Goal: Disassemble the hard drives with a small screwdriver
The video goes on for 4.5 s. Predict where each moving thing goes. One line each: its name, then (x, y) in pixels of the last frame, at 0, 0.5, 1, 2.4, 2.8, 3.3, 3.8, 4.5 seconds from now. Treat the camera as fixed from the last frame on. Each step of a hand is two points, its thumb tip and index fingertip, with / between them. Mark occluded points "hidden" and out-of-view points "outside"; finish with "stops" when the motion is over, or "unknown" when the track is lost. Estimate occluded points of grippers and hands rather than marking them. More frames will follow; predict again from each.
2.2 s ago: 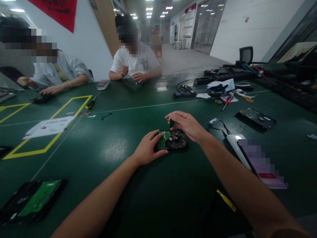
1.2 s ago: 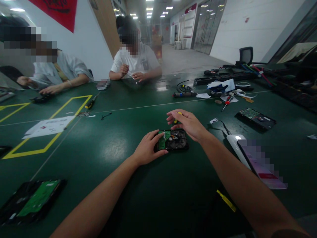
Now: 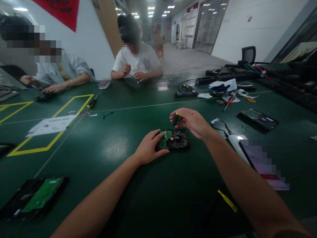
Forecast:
left hand: (167, 152)/(166, 132) (168, 152)/(164, 131) (161, 141)/(161, 130) stops

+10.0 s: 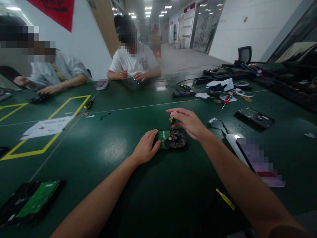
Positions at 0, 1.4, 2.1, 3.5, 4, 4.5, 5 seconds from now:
right hand: (172, 113)/(169, 113) (173, 111)/(170, 113) (174, 112)/(173, 114) (172, 112)/(167, 119) (172, 114)/(171, 117) (176, 109)/(171, 114) (173, 115)/(174, 116)

